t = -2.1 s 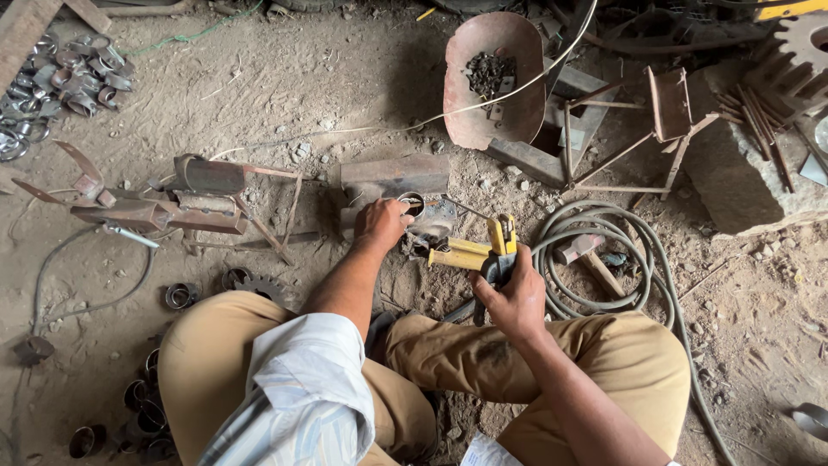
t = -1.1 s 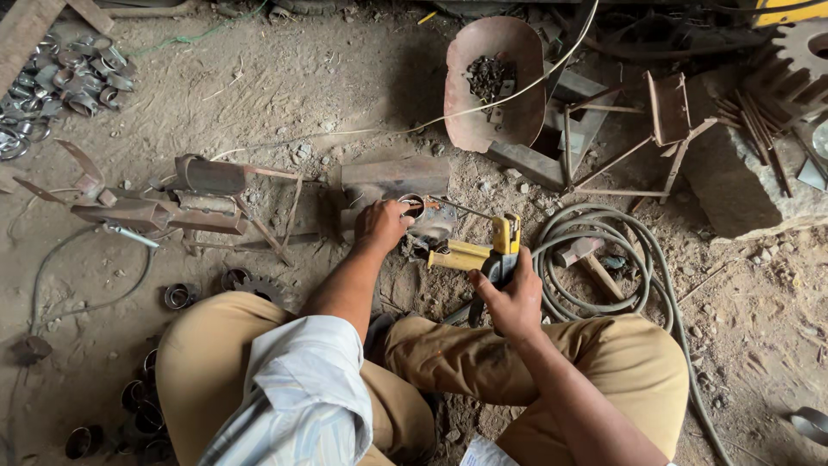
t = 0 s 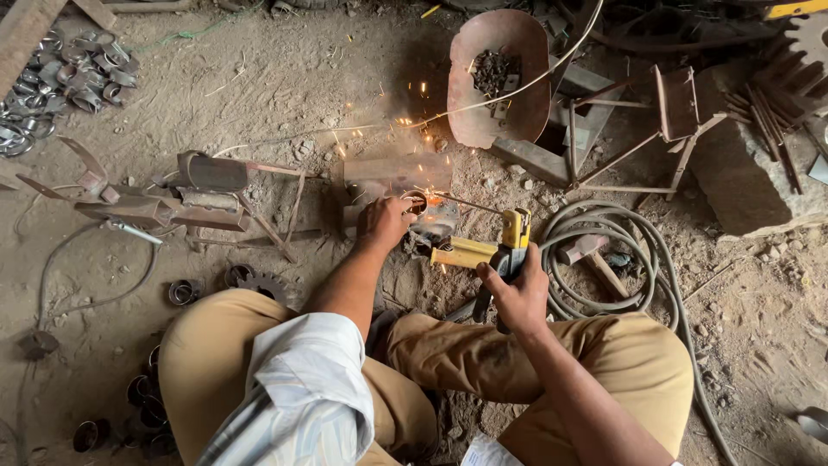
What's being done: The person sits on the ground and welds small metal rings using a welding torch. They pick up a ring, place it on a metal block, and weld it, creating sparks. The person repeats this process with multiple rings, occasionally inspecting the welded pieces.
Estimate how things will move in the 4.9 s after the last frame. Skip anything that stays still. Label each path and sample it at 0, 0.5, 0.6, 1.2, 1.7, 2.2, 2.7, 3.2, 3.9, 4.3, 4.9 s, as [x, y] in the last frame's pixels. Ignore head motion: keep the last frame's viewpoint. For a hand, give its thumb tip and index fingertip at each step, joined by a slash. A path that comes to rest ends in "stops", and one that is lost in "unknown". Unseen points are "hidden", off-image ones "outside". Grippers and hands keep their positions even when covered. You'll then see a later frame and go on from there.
yellow and black welding electrode holder: [511, 247] [504, 247] [507, 246] [505, 246] [509, 247] [503, 247] [501, 247] [508, 245] [500, 247] [500, 248] [494, 251]
right hand: [482, 266]/[507, 254] [478, 268]/[499, 251] [481, 267]/[502, 247] [475, 266]/[501, 256] [482, 268]/[503, 249] [476, 267]/[500, 256] [473, 267]/[498, 255] [480, 262]/[505, 249] [471, 266]/[498, 257] [472, 268]/[498, 258] [468, 275]/[494, 261]

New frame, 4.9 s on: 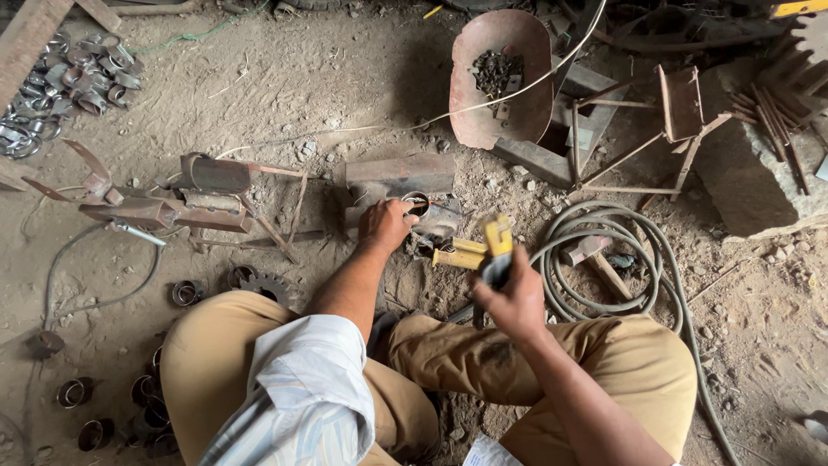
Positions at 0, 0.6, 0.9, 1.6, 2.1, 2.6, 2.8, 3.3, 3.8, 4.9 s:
yellow and black welding electrode holder: [498, 254] [501, 252] [499, 252] [499, 253] [512, 249] [510, 249] [509, 249] [504, 250] [516, 246] [521, 244]
right hand: [472, 277]/[498, 263] [472, 274]/[499, 253] [472, 273]/[498, 257] [471, 274]/[498, 263] [483, 267]/[508, 252] [482, 269]/[507, 255] [482, 269]/[507, 256] [478, 270]/[503, 257] [482, 265]/[509, 260] [491, 261]/[517, 252]

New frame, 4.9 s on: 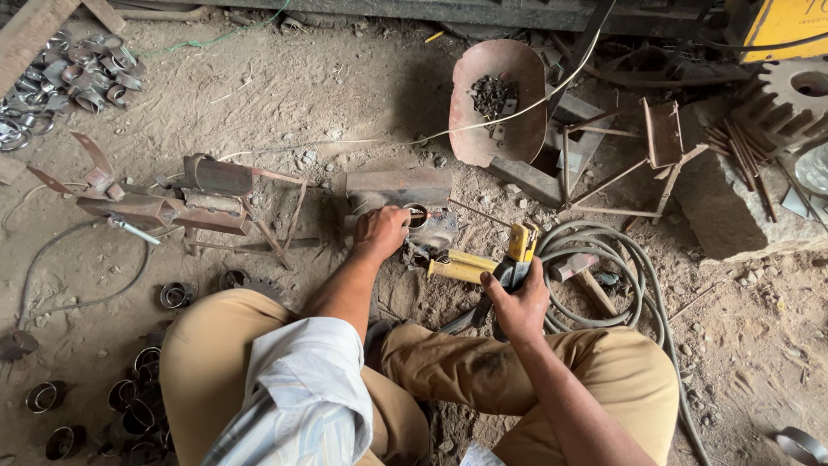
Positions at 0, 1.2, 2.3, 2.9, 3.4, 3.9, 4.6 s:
left hand: [405, 229]/[403, 230] [397, 223]/[400, 223] [412, 223]/[411, 229] [404, 223]/[405, 223] [403, 224]/[412, 214] [394, 223]/[403, 218] [408, 230]/[412, 220]

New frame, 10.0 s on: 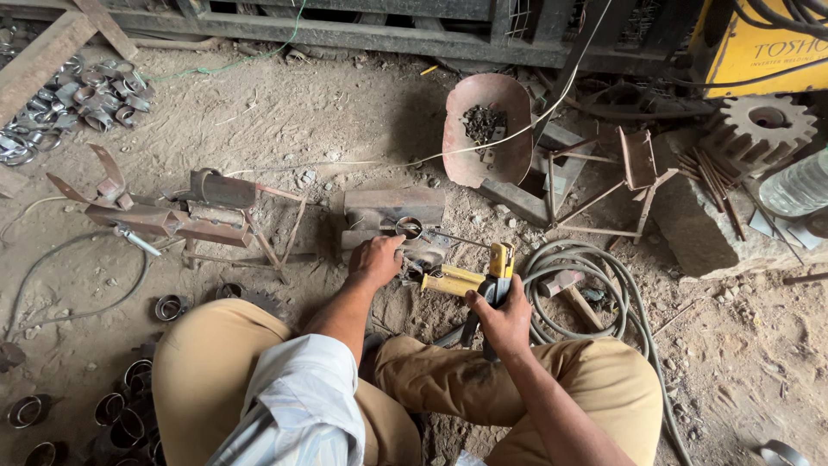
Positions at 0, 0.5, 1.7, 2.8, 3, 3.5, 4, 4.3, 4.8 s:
yellow and black welding electrode holder: [498, 277] [495, 277] [494, 278] [498, 275] [495, 277] [492, 278] [519, 273] [525, 280] [529, 297]
left hand: [400, 256]/[402, 237] [400, 256]/[404, 240] [395, 255]/[390, 248] [397, 247]/[394, 244] [396, 245]/[395, 245] [397, 244]/[395, 242] [396, 252]/[393, 252] [431, 326]/[418, 328] [444, 325]/[430, 327]
right hand: [471, 292]/[492, 286] [469, 293]/[488, 285] [468, 293]/[484, 287] [475, 289]/[491, 287] [469, 291]/[486, 286] [467, 291]/[483, 286] [494, 282]/[509, 281] [499, 288]/[516, 283] [498, 298]/[519, 295]

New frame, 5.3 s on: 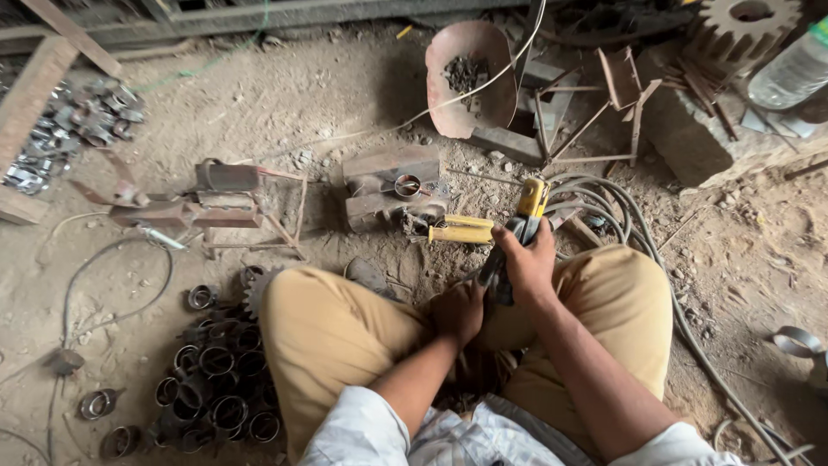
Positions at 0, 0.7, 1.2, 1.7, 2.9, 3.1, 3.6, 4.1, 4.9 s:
yellow and black welding electrode holder: [524, 223] [501, 225] [496, 229] [504, 226] [496, 225] [504, 224] [507, 223] [503, 222] [498, 224]
left hand: [477, 280]/[473, 296] [481, 288]/[476, 303] [483, 290]/[478, 304] [481, 298]/[474, 304] [484, 292]/[475, 303] [481, 299]/[473, 307] [482, 304]/[473, 310] [482, 296]/[475, 307] [484, 291]/[479, 302]
right hand: [498, 230]/[517, 226] [478, 229]/[495, 221] [474, 234]/[491, 225] [482, 226]/[500, 222] [476, 230]/[492, 221] [482, 222]/[497, 213] [487, 220]/[501, 212] [484, 222]/[499, 215] [480, 226]/[496, 222]

